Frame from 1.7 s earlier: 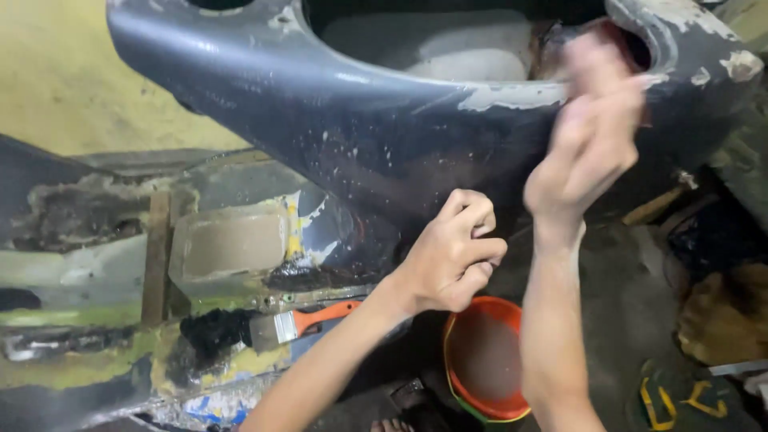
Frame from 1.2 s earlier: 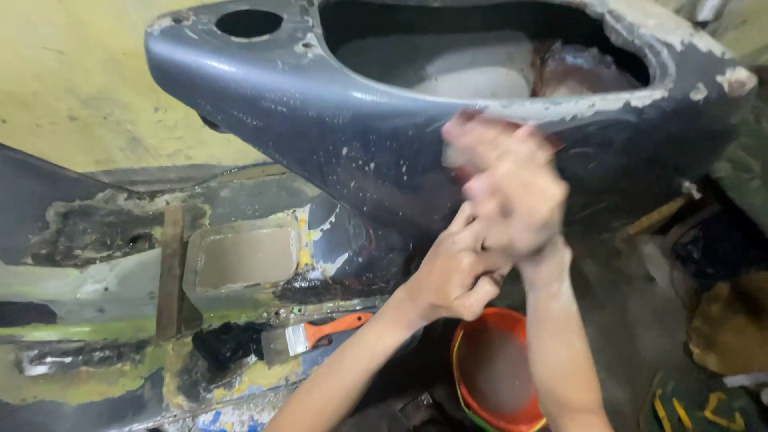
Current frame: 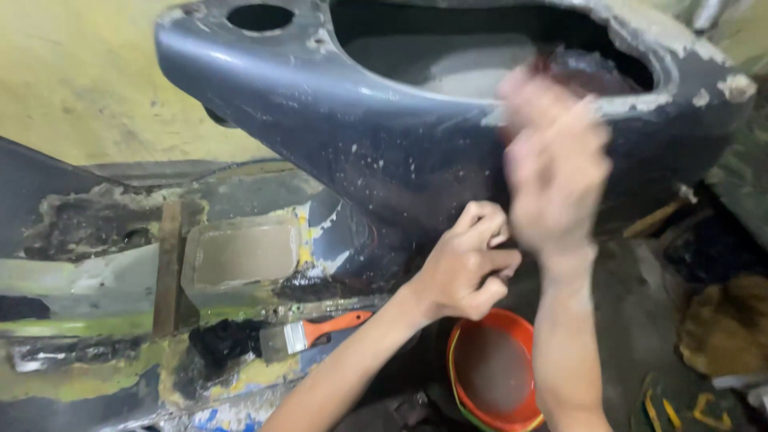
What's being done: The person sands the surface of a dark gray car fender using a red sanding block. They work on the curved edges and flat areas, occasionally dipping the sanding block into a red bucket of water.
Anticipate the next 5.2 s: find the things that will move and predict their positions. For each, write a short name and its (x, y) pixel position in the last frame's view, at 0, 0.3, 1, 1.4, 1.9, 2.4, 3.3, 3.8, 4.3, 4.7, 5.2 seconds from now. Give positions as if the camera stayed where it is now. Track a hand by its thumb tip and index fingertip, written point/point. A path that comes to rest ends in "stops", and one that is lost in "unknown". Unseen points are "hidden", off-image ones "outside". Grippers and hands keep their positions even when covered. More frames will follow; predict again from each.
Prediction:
red sanding block: (540, 110) (530, 117) (636, 65) (571, 110) (651, 90) (573, 135) (591, 121) (635, 96) (548, 154) (530, 153) (633, 103)
left hand: (498, 284)/(504, 278) (505, 288)/(508, 281) (502, 280)/(499, 278) (505, 282)/(508, 279) (494, 250)/(509, 228) (484, 249)/(508, 232) (492, 244)/(503, 233) (497, 244)/(499, 233) (493, 238)/(504, 232) (489, 252)/(507, 229) (495, 245)/(502, 233)
right hand: (523, 138)/(506, 94) (547, 134)/(533, 81) (619, 92)/(624, 41) (545, 146)/(585, 88) (631, 121)/(643, 70) (541, 170)/(533, 160) (565, 159)/(548, 161) (623, 125)/(640, 71) (530, 197)/(520, 171) (526, 183)/(508, 145) (612, 140)/(634, 84)

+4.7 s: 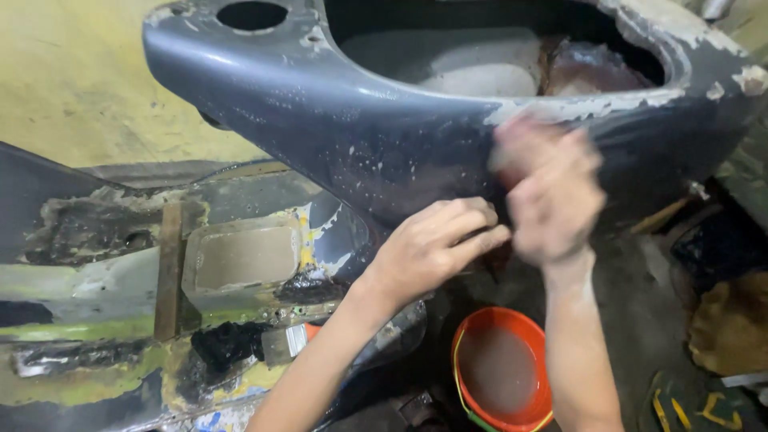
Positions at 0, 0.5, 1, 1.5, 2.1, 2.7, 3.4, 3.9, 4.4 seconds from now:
red sanding block: (526, 146) (632, 91) (563, 125) (591, 99) (563, 113) (567, 182) (467, 245) (448, 240) (387, 267)
left hand: (486, 249)/(504, 226) (492, 243)/(498, 230) (485, 244)/(508, 226) (507, 245)/(498, 239) (497, 256)/(501, 246) (385, 264)/(405, 226) (386, 276)/(354, 241) (381, 283)/(354, 247) (378, 286)/(354, 249)
right hand: (522, 178)/(503, 139) (611, 131)/(633, 71) (546, 169)/(527, 163) (576, 152)/(601, 85) (559, 141)/(566, 115) (523, 235)/(585, 144) (420, 274)/(455, 227) (398, 271)/(402, 229) (373, 291)/(373, 276)

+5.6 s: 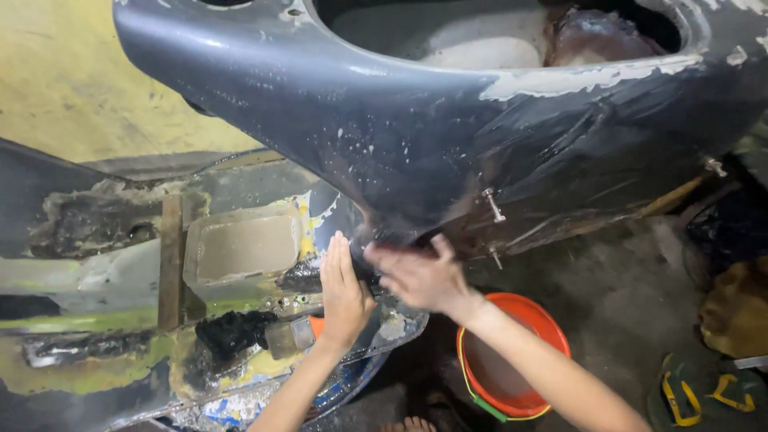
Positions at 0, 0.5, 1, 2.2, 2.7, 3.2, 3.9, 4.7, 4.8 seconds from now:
red sanding block: (402, 253) (668, 156) (662, 155) (553, 199) (521, 210) (409, 248) (489, 220) (537, 198) (576, 184)
right hand: (381, 277)/(369, 252) (673, 174)/(715, 140) (631, 175)/(692, 131) (488, 249)/(543, 192) (456, 242)/(494, 204) (388, 285)/(382, 255) (456, 256)/(469, 214) (487, 228)/(496, 207) (523, 219)/(577, 171)

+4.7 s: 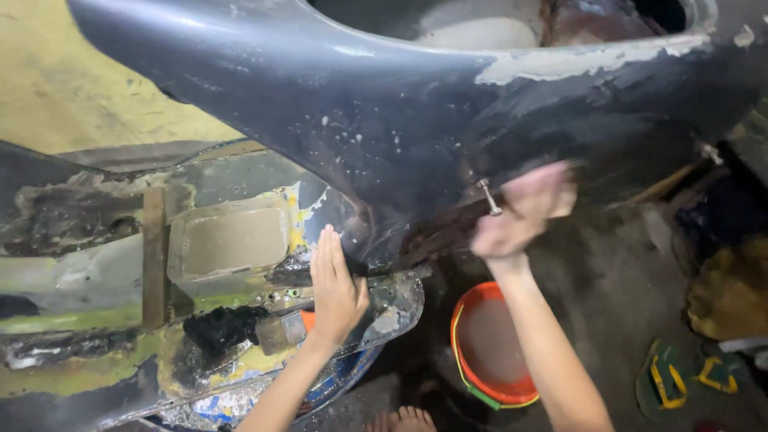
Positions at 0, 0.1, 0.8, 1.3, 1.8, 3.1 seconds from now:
red sanding block: (538, 187) (578, 173) (558, 167) (541, 167) (724, 78) (646, 58)
right hand: (486, 218)/(495, 197) (524, 209)/(580, 160) (549, 198)/(573, 149) (507, 222)/(556, 138) (614, 149)/(681, 83) (566, 183)/(584, 61)

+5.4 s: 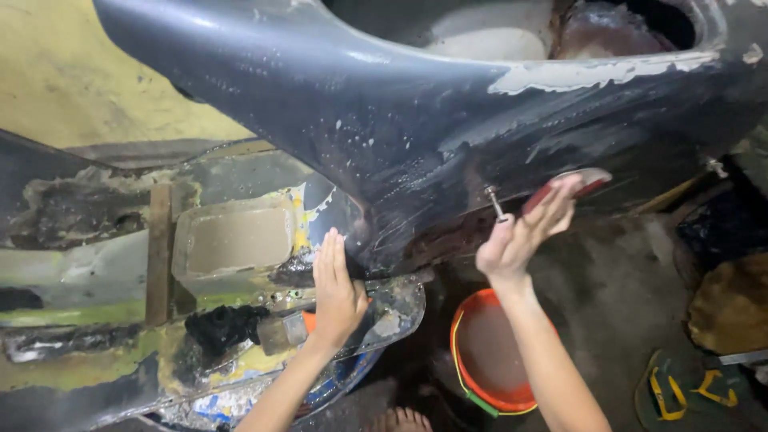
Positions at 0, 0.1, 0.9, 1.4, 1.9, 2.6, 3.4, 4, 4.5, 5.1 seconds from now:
red sanding block: (564, 190) (514, 198) (707, 119) (517, 182) (721, 81) (586, 60) (392, 242) (407, 243) (476, 211) (576, 145)
right hand: (485, 220)/(533, 181) (464, 233)/(499, 193) (631, 159)/(701, 112) (516, 179)/(569, 146) (609, 158)/(693, 84) (543, 187)/(551, 68) (368, 278)/(366, 244) (389, 266)/(386, 247) (440, 243)/(463, 199) (532, 190)/(570, 138)

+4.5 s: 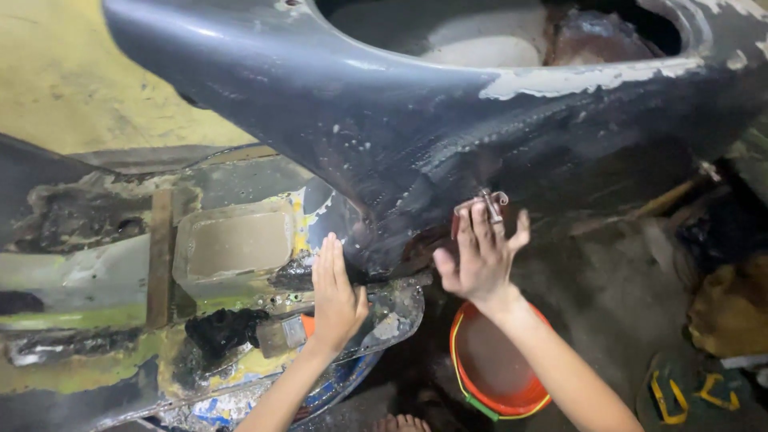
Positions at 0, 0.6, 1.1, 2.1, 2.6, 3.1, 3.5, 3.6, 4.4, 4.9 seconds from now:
red sanding block: (478, 218) (576, 156) (585, 122) (399, 211) (401, 230) (393, 242) (387, 250) (377, 266) (520, 190) (567, 162)
right hand: (442, 250)/(466, 206) (533, 199)/(570, 149) (557, 175)/(586, 101) (349, 261)/(375, 201) (368, 277)/(370, 233) (368, 286)/(368, 243) (366, 291)/(366, 253) (362, 301)/(361, 266) (494, 229)/(522, 181) (526, 202)/(565, 161)

